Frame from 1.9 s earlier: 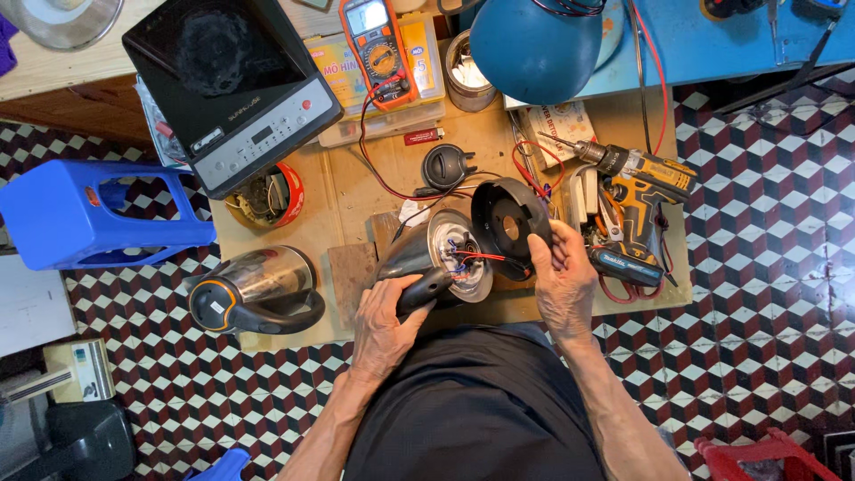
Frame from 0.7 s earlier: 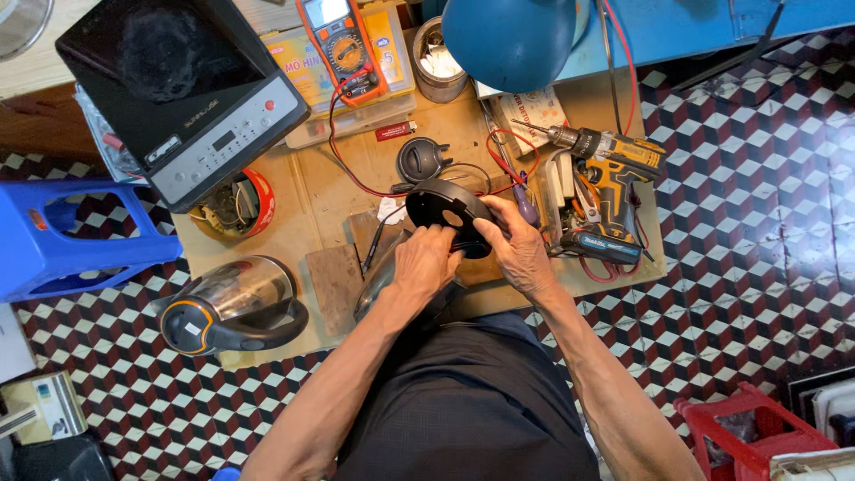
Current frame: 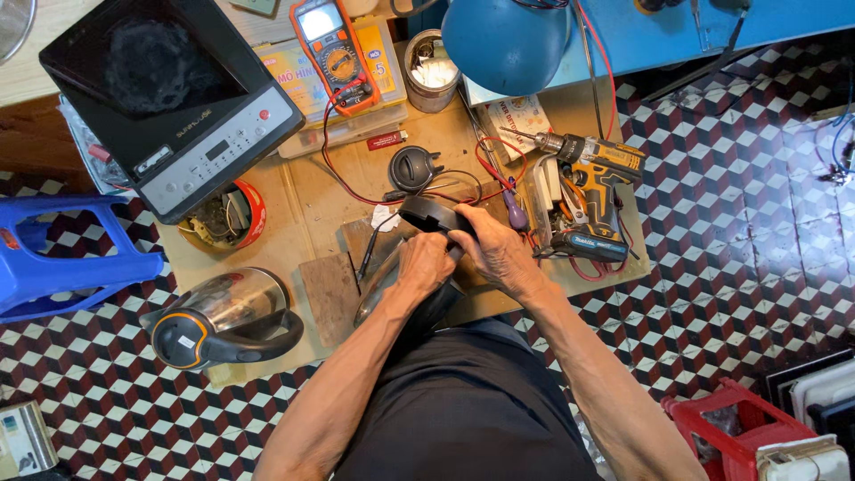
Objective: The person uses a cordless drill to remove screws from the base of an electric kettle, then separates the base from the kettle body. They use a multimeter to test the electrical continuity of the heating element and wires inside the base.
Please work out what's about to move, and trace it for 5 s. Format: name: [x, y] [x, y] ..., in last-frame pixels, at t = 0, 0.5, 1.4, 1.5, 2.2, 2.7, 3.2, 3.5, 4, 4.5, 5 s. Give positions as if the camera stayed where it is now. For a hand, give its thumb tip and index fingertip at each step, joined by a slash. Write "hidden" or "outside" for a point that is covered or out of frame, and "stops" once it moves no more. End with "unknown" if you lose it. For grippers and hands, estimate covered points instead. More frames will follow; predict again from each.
steel kettle body with exposed wiring: [405, 287] [417, 290] [422, 287] [425, 286] [412, 255] [402, 249] [408, 256] [422, 244] [416, 285] [423, 288] [453, 247]
round black kettle base cover: [437, 220] [442, 228] [545, 201] [545, 196] stops
left hand: [451, 249]/[444, 249] [455, 242]/[455, 238] [444, 247]/[436, 235] [444, 257]/[433, 240] [386, 250]/[381, 269] [386, 246]/[381, 266] [369, 264]/[375, 283] [340, 278]/[366, 303] [335, 302]/[357, 321] [343, 301]/[367, 323] [377, 246]/[393, 276]
right hand: [454, 236]/[458, 207] [462, 254]/[466, 222] [568, 210]/[571, 198] [570, 207]/[572, 196] [466, 142]/[470, 123] [427, 171]/[424, 171] [436, 144]/[437, 135] [430, 139]/[432, 137] [356, 193]/[360, 197] [446, 219]/[442, 232] [490, 227]/[487, 209]

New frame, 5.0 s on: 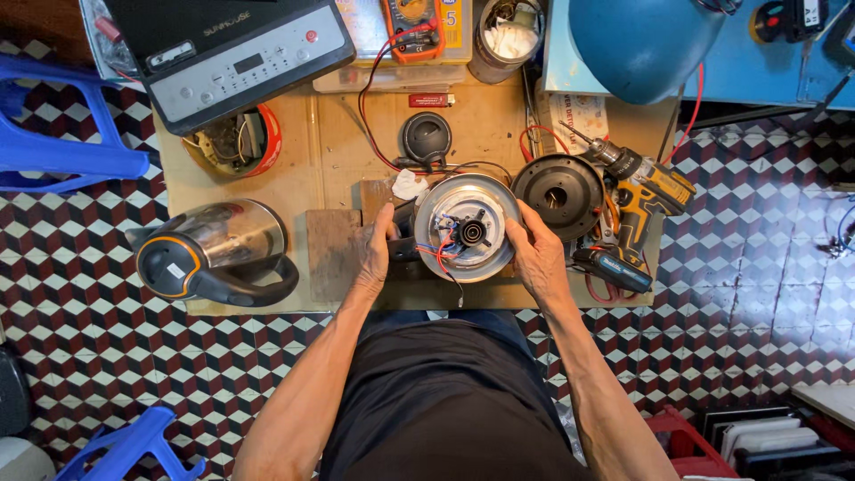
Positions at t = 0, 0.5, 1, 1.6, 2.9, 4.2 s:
left hand: [385, 209]/[393, 243] [392, 198]/[396, 232] [392, 195]/[396, 230] [393, 196]/[398, 234] [435, 223]/[426, 202] [431, 220]/[424, 199]
right hand: [509, 221]/[509, 200] [497, 239]/[498, 220] [494, 234]/[497, 220] [497, 234]/[503, 222] [497, 233]/[500, 221] [472, 249]/[492, 224]

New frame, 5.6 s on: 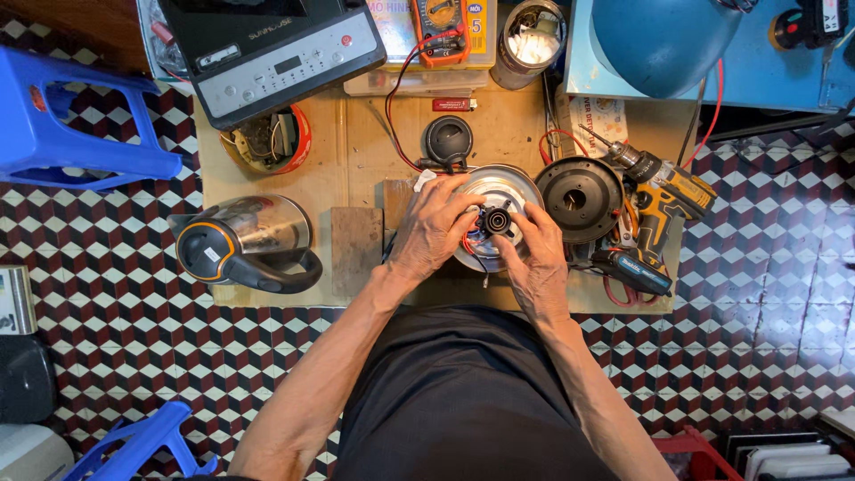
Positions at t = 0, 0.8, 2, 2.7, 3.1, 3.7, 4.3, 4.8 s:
steel kettle body with exposed wiring: [492, 218] [495, 218] [472, 225] [480, 223] [475, 222] [460, 222] stops
round black kettle base cover: [577, 199] [577, 199] [577, 199] [577, 199] [577, 199] [565, 196] [566, 178] [544, 176]
left hand: [473, 216]/[479, 195] [475, 212]/[467, 203] [429, 220]/[420, 199] [436, 216]/[431, 197] [430, 218]/[427, 200] [415, 241]/[408, 220] stops
right hand: [497, 241]/[515, 212] [530, 238]/[540, 214] [505, 182]/[505, 174] [513, 272]/[511, 267] [510, 270]/[507, 267] [552, 232]/[563, 239] [556, 215]/[562, 218] [550, 214]/[569, 211]

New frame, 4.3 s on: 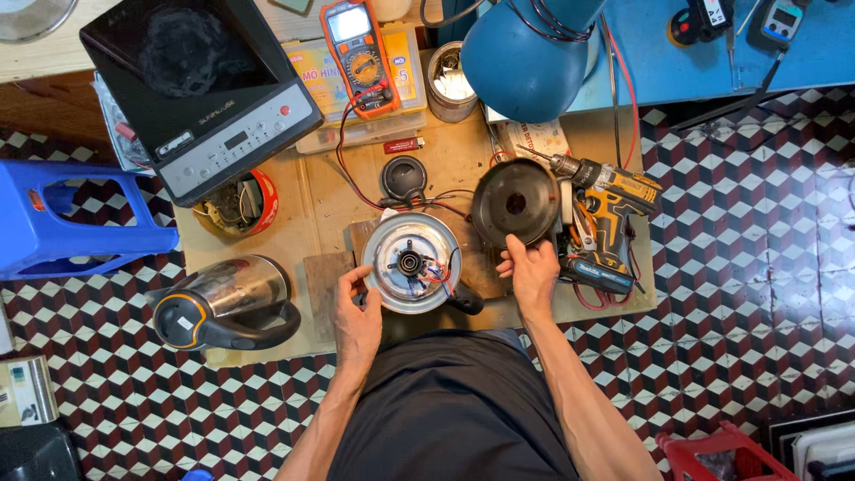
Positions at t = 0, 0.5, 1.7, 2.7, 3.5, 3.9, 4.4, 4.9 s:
steel kettle body with exposed wiring: [413, 263] [411, 261] [399, 272] [403, 263] [410, 259] [406, 254] [417, 269] [430, 263]
round black kettle base cover: [516, 204] [493, 206] [449, 163] stops
yellow and black cordless drill: [612, 207] [612, 207] [596, 214] [702, 200] [626, 150] [634, 163] stops
left hand: [375, 290]/[365, 270] [373, 287]/[366, 268] [326, 272]/[314, 253] [368, 288]/[348, 272] [373, 287]/[354, 272] [369, 284]/[353, 268] [390, 299]/[361, 264] [390, 271]/[401, 249]
right hand: [511, 241]/[519, 243] [500, 242]/[520, 236] [584, 244]/[616, 236] [681, 225]/[697, 227] [641, 148]/[647, 133] [544, 260]/[540, 247] [447, 318]/[455, 271] [463, 309]/[467, 269]

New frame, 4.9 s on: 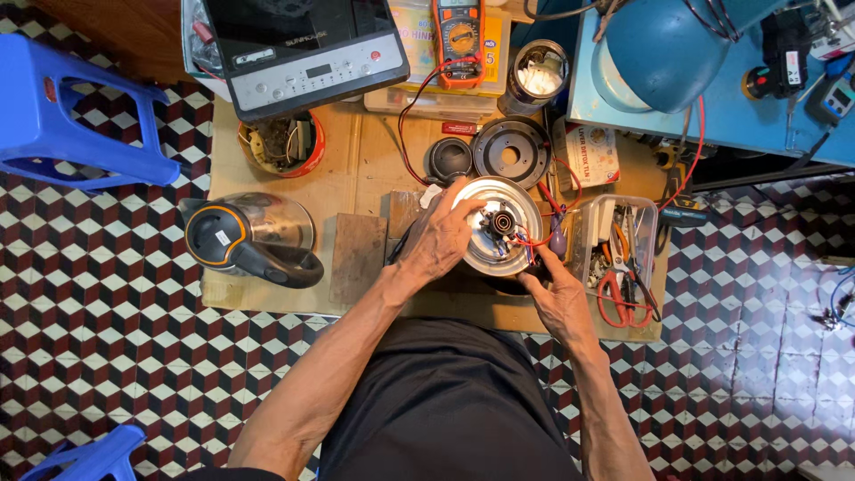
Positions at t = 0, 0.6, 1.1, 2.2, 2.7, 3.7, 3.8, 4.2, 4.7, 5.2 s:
left hand: [463, 223]/[480, 205] [479, 190]/[482, 170] [486, 187]/[485, 164] [461, 245]/[457, 221] [481, 257]/[475, 247] [486, 260]/[475, 248] [485, 261]/[472, 248] [417, 207]/[414, 206] [405, 238]/[384, 216] [413, 223]/[396, 207]
right hand: [521, 276]/[531, 241] [550, 236]/[557, 212] [553, 231]/[560, 210] [520, 272]/[531, 243] [519, 271]/[530, 241] [514, 273]/[527, 245] [516, 276]/[534, 242] [592, 274]/[578, 273] [591, 189]/[603, 174] [542, 203]/[543, 191]

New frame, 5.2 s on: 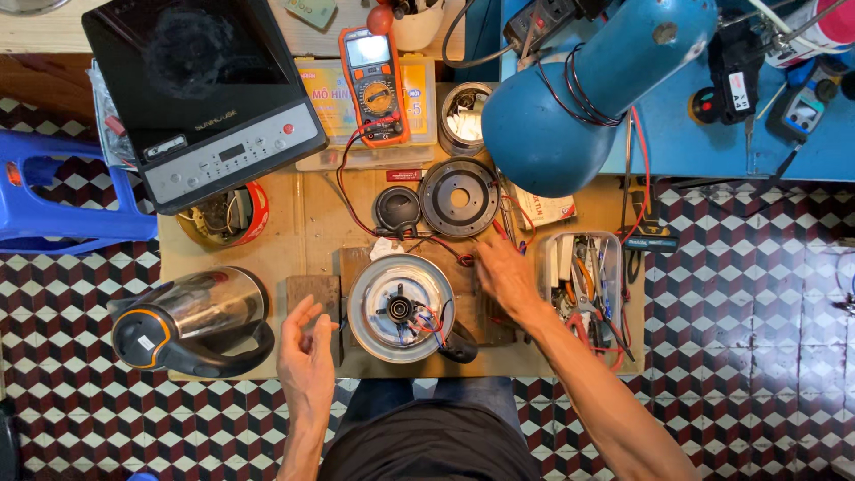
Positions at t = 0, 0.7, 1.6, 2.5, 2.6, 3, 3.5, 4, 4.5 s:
red multimeter probe with lead: [501, 232] [467, 254] [425, 245] [403, 418] [370, 418] [365, 439] [372, 457] [349, 372] [363, 363]
black multimeter probe with lead: [341, 327] [341, 327] hidden [440, 373] [406, 383] [412, 376] [438, 416] [505, 364] [499, 378]
left hand: [325, 320]/[311, 300] [379, 334]/[379, 308] [365, 225]/[413, 218] [293, 369]/[280, 374] [295, 389]/[280, 361] [352, 428]/[352, 407] [369, 445]/[382, 441] [315, 374]/[353, 366] [394, 371]/[396, 356]
right hand: [483, 265]/[480, 253] [468, 225]/[467, 218] [506, 266]/[432, 266] [388, 416]/[375, 422] [352, 419]/[356, 430] [365, 413]/[377, 441] [393, 399]/[392, 441] [487, 400]/[488, 369] [492, 409]/[509, 386]

